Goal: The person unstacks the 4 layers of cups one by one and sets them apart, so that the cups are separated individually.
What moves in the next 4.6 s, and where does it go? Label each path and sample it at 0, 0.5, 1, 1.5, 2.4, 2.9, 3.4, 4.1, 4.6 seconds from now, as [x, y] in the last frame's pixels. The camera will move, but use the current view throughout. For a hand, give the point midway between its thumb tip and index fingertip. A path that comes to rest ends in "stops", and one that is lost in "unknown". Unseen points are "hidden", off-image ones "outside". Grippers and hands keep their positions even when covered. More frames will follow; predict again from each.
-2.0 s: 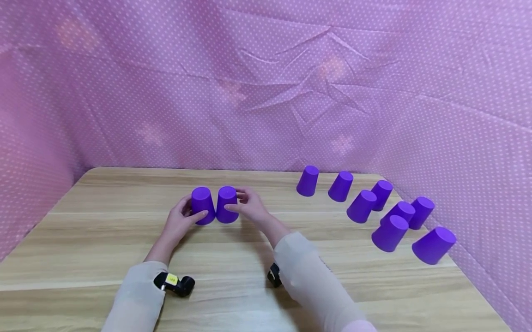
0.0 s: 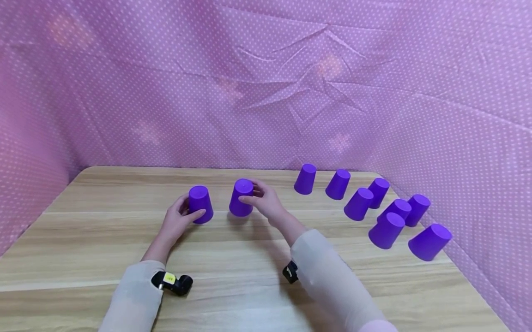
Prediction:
purple cup: [241, 198] [258, 197] [270, 198] [292, 206] [325, 215] [332, 221] stops
right hand: [240, 189] [256, 188] [270, 190] [292, 198] [326, 206] [333, 212] [332, 215] stops

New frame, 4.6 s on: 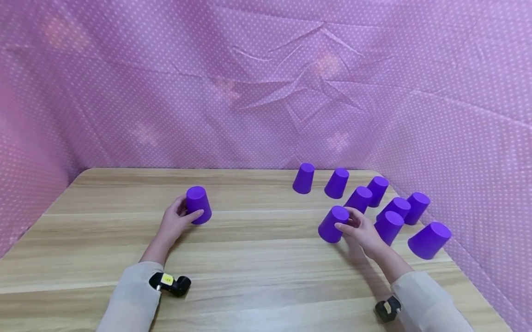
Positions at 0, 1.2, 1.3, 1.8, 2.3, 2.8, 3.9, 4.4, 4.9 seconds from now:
purple cup: hidden [202, 201] [203, 200] [213, 192] [232, 186] [254, 183] [298, 196] [309, 201] [315, 200]

